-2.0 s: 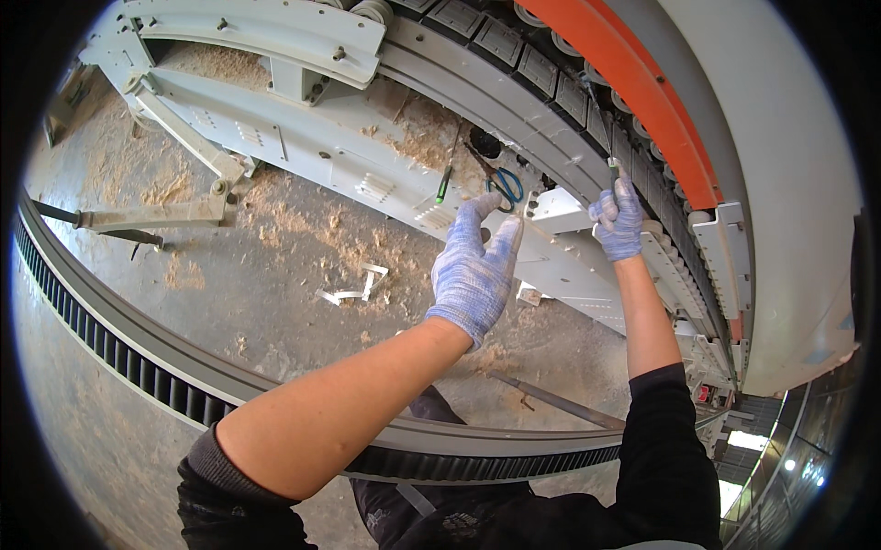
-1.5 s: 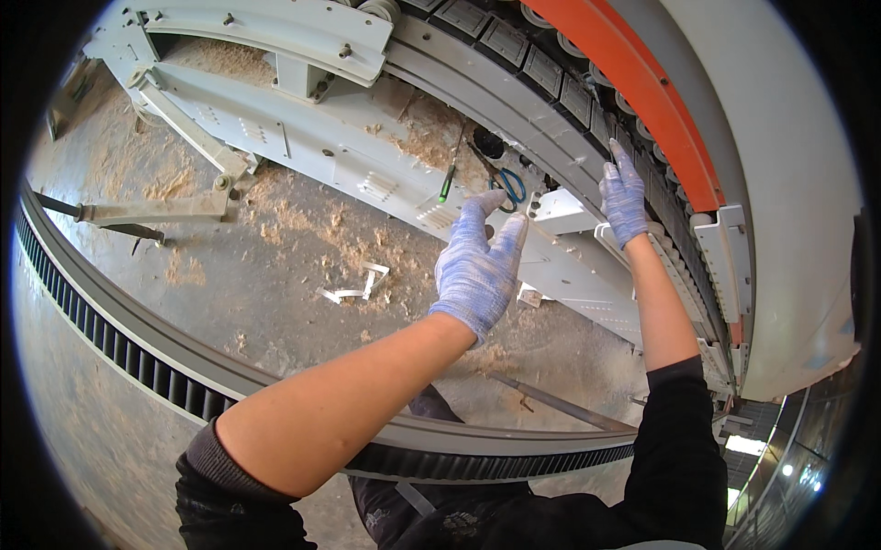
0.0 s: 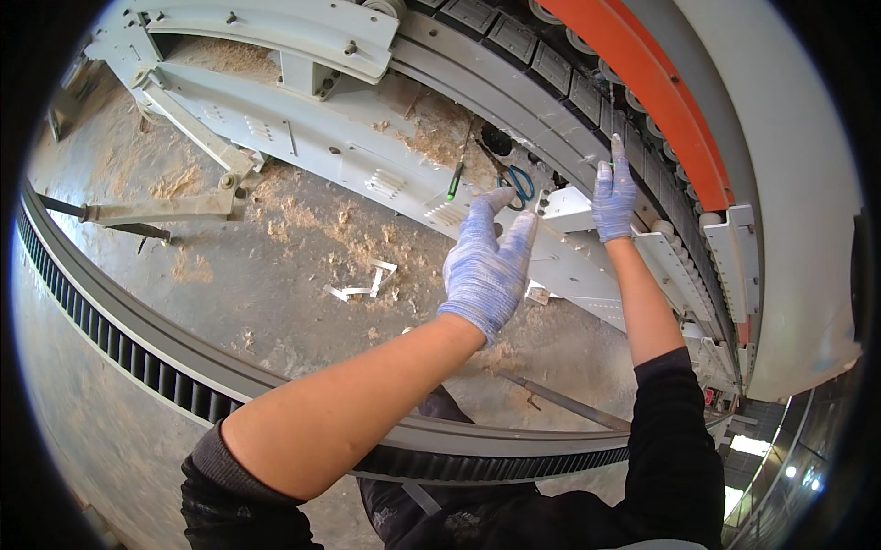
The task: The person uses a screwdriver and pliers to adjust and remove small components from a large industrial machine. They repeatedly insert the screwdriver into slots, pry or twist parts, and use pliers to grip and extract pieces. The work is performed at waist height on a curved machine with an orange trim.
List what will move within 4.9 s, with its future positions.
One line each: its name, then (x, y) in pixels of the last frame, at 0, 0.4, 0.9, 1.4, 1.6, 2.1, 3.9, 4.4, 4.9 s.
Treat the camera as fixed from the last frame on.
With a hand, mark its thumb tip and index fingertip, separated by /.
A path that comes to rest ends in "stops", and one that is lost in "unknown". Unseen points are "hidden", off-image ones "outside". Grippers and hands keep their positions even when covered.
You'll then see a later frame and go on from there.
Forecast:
long screwdriver with black and green handle: (614, 135) (631, 141) (629, 135) (626, 143) (626, 146) (629, 142) (629, 139) (627, 137) (631, 143)
right hand: (604, 166)/(616, 137) (634, 169)/(634, 143) (632, 166)/(625, 139) (628, 176)/(621, 149) (630, 182)/(625, 153) (634, 173)/(633, 147) stops

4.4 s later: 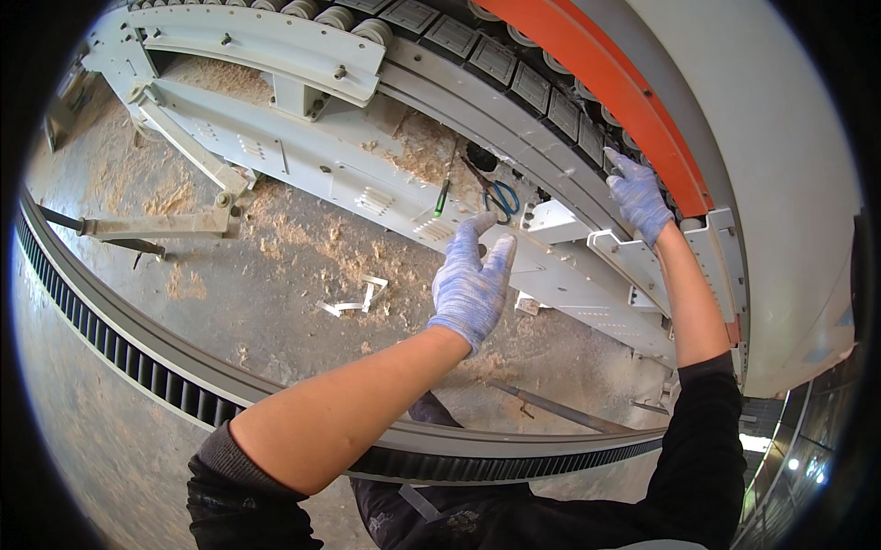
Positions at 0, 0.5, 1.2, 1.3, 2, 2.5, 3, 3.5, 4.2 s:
long screwdriver with black and green handle: (606, 150) (611, 155) (616, 163) (620, 169) (612, 155) stops
right hand: (611, 181)/(605, 154) (616, 184)/(609, 156) (625, 192)/(618, 162) (633, 203)/(626, 175) (620, 181)/(614, 154) (618, 183)/(611, 156) (617, 191)/(613, 165) (617, 183)/(609, 156) (622, 189)/(613, 159)

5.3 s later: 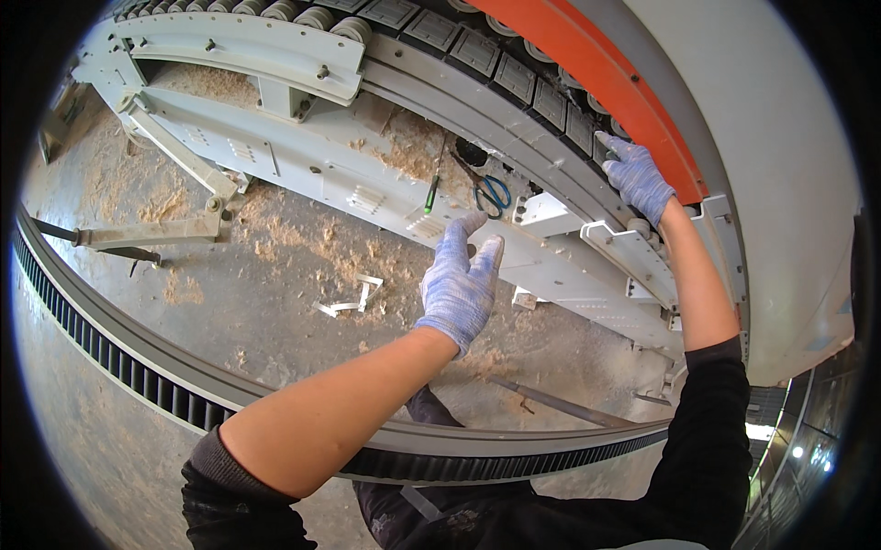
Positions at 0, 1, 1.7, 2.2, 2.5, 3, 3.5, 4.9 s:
right hand: (607, 166)/(596, 136) (598, 171)/(594, 146) (605, 182)/(603, 156) (609, 169)/(601, 139) (603, 171)/(596, 143) (600, 171)/(595, 142) (607, 174)/(600, 145) (617, 181)/(603, 149)

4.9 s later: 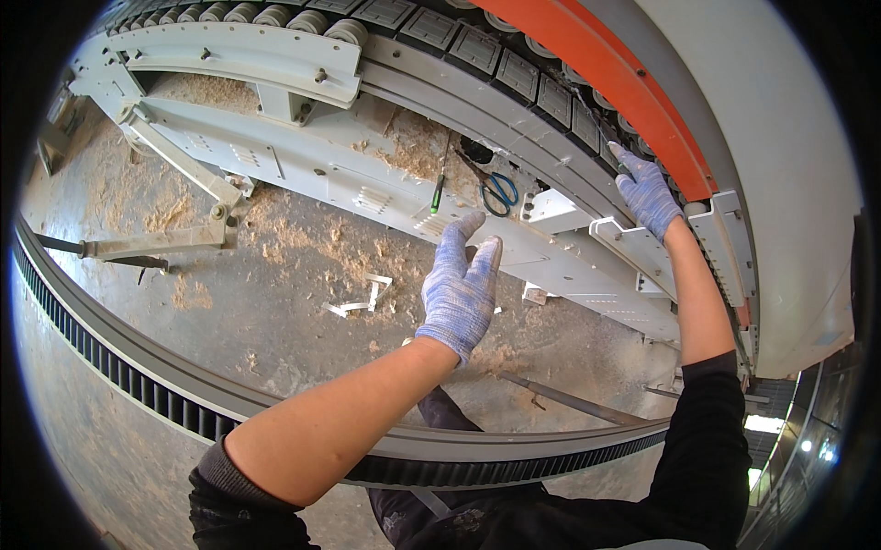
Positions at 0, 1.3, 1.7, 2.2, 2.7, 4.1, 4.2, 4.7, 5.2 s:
long screwdriver with black and green handle: (610, 143) (405, 205) (412, 207) (415, 199) (464, 194) (490, 169) (490, 171) (498, 221) (427, 140)
scissors with teal handles: (489, 180) (489, 180) (483, 178) (498, 236) (516, 304) (565, 301) (566, 302) (563, 301) (551, 306)
left hand: (495, 243)/(480, 221) (434, 211)/(448, 206) (443, 217)/(452, 214) (443, 218)/(449, 217) (495, 227)/(490, 214) (512, 210)/(514, 219) (512, 215)/(508, 223) (489, 232)/(459, 223) (454, 167)/(440, 170)
right hand: (625, 177)/(610, 144) (488, 216)/(485, 209) (498, 200)/(497, 170) (493, 277)/(492, 256) (556, 332)/(480, 288) (523, 320)/(559, 275) (525, 320)/(559, 276) (534, 319)/(560, 275) (524, 325)/(549, 281)

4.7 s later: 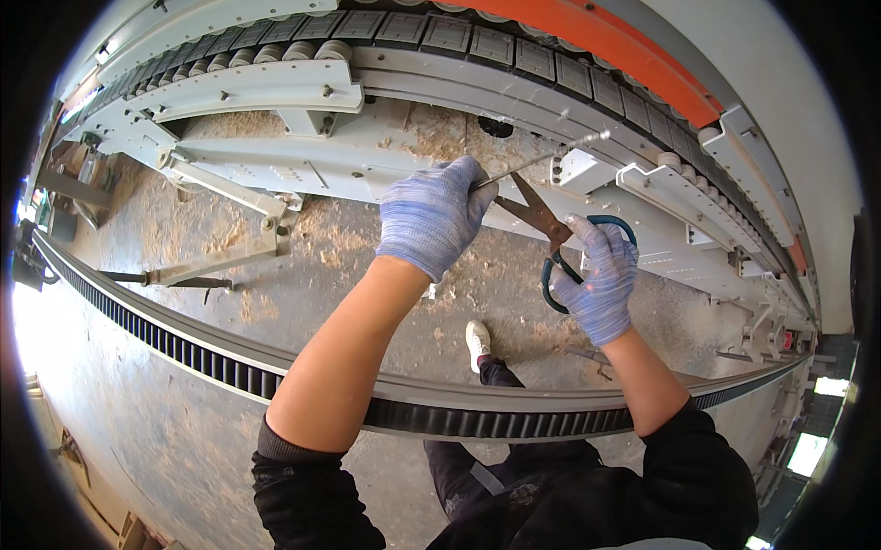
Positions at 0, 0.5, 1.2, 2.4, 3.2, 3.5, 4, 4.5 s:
long screwdriver with black and green handle: (498, 177) (416, 122) (409, 125) (445, 108) (466, 65) hidden hidden hidden
scissors with teal handles: (559, 235) (549, 242) (612, 161) (593, 85) (618, 98) stops
left hand: (490, 189)/(464, 187) (442, 137)/(437, 144) (432, 133)/(443, 139) (447, 127)/(456, 135) (466, 69)/(470, 53) (486, 41)/(481, 38) (484, 59)/(486, 51) (480, 39)/(481, 38)
right hand: (556, 268)/(570, 219) (548, 275)/(563, 228) (612, 178)/(611, 154) (585, 83)/(598, 73) (607, 111)/(606, 98) (617, 118)/(617, 97) stops

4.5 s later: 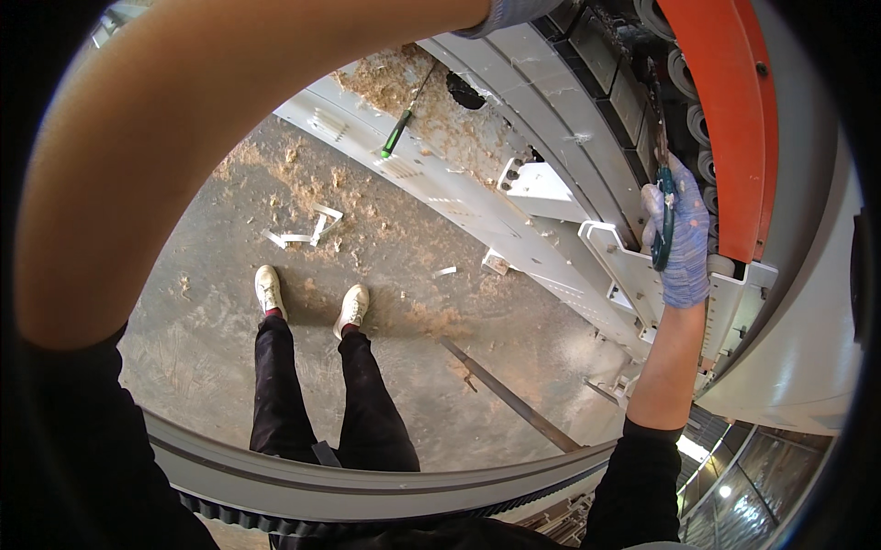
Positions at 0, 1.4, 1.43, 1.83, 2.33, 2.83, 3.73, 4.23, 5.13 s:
scissors with teal handles: (662, 165) (654, 152) (654, 151) (656, 152) (659, 152) (658, 152) (657, 146) (651, 138) (648, 133)
left hand: outside outside outside (572, 20)/(568, 18) (561, 19)/(561, 13) (556, 9)/(557, 4) (562, 13)/(564, 9) (565, 13)/(564, 11) (581, 6)/(571, 12)
right hand: (645, 183)/(656, 152) (646, 168)/(656, 144) (646, 169)/(656, 144) (646, 176)/(657, 147) (645, 174)/(658, 148) (649, 172)/(658, 145) (648, 168)/(656, 144) (646, 157)/(664, 141) (642, 161)/(660, 133)

